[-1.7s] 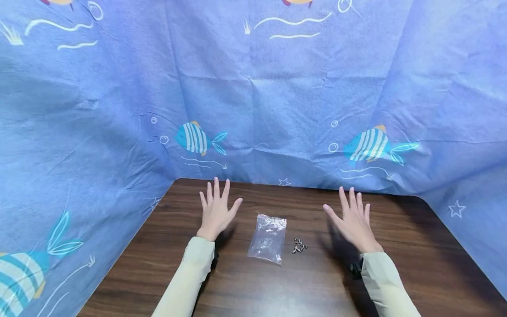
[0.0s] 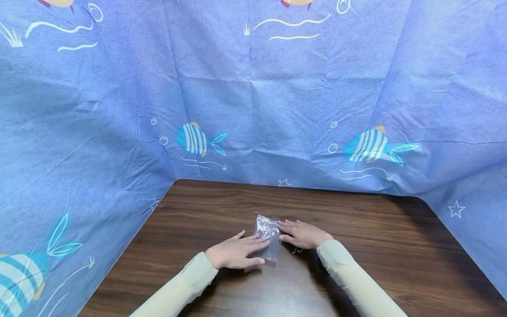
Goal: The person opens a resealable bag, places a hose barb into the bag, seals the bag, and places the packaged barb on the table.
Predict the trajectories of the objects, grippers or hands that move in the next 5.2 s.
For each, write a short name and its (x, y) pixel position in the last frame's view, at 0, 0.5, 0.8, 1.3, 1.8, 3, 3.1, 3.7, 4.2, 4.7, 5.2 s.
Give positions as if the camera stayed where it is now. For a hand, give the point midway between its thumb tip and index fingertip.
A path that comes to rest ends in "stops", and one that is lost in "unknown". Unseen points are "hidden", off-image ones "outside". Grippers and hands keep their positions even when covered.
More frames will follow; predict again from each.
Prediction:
clear resealable plastic bag: (265, 239) (264, 236) (264, 235) (261, 233) (256, 232) (254, 232) stops
left hand: (267, 254) (263, 249) (260, 244) (256, 237) (252, 236) (269, 228) (270, 229) (270, 233) (273, 236) stops
right hand: (279, 233) (282, 238) (283, 243) (279, 251) (273, 255) (281, 228) (280, 228) (275, 233) stops

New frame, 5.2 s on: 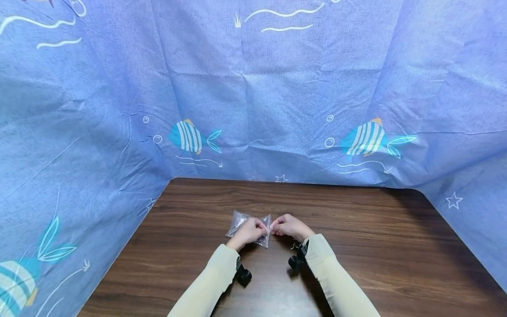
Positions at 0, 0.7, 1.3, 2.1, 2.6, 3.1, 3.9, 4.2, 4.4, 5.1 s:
left hand: (267, 236) (266, 235) (264, 232) (256, 227) (250, 226) (244, 226) (252, 226) (257, 223) (261, 224) (263, 230)

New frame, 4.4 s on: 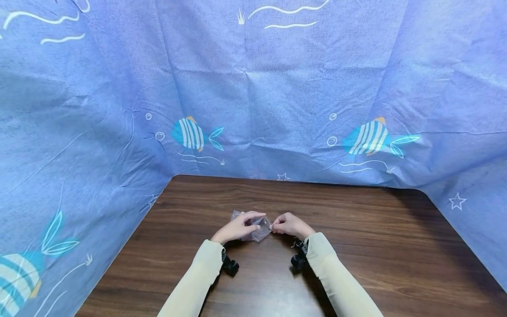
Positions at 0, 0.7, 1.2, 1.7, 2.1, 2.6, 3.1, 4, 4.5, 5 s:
small metal hose barb: hidden hidden hidden hidden hidden hidden (292, 233) (291, 233) (287, 228) (279, 222)
right hand: (273, 232) (273, 233) (274, 232) (284, 230) (291, 234) (294, 237) (295, 237) (294, 235) (290, 231) (280, 223)

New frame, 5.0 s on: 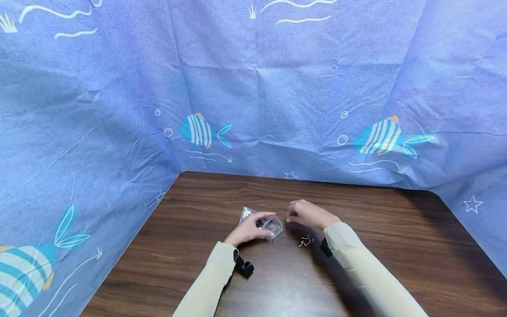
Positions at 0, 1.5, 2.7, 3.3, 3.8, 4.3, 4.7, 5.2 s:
small metal hose barb: (287, 221) (273, 227) hidden hidden hidden hidden hidden hidden
small metal hose barb: hidden hidden hidden (307, 235) (307, 235) (304, 229) (298, 223) (288, 219)
right hand: (288, 222) (288, 223) (309, 236) (309, 237) (309, 235) (305, 229) (300, 223) (290, 220)

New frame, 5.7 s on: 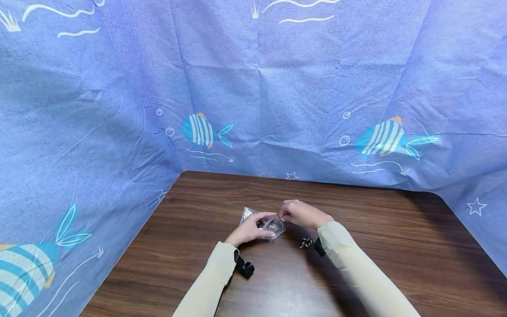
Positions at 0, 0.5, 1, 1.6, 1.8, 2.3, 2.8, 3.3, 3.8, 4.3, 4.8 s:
small metal hose barb: hidden hidden hidden hidden hidden hidden (303, 239) (302, 239) (299, 233) (291, 227) (282, 222)
right hand: (282, 221) (278, 222) (282, 224) (300, 232) (304, 235) (307, 242) (306, 242) (306, 240) (303, 234) (292, 228) (283, 224)

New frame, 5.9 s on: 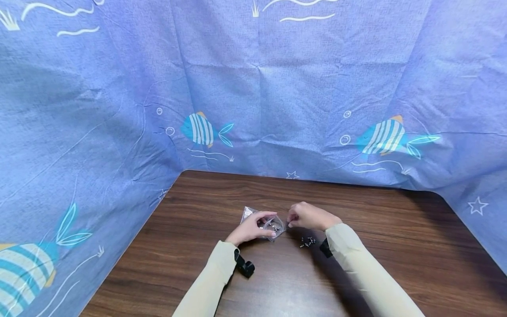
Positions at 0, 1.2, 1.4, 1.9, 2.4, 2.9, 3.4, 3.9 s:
small metal hose barb: hidden (309, 238) (309, 238) (308, 237) (305, 233) (295, 225) (285, 222) (280, 220)
right hand: (290, 227) (312, 239) (312, 239) (311, 237) (307, 233) (296, 226) (285, 224) (281, 223)

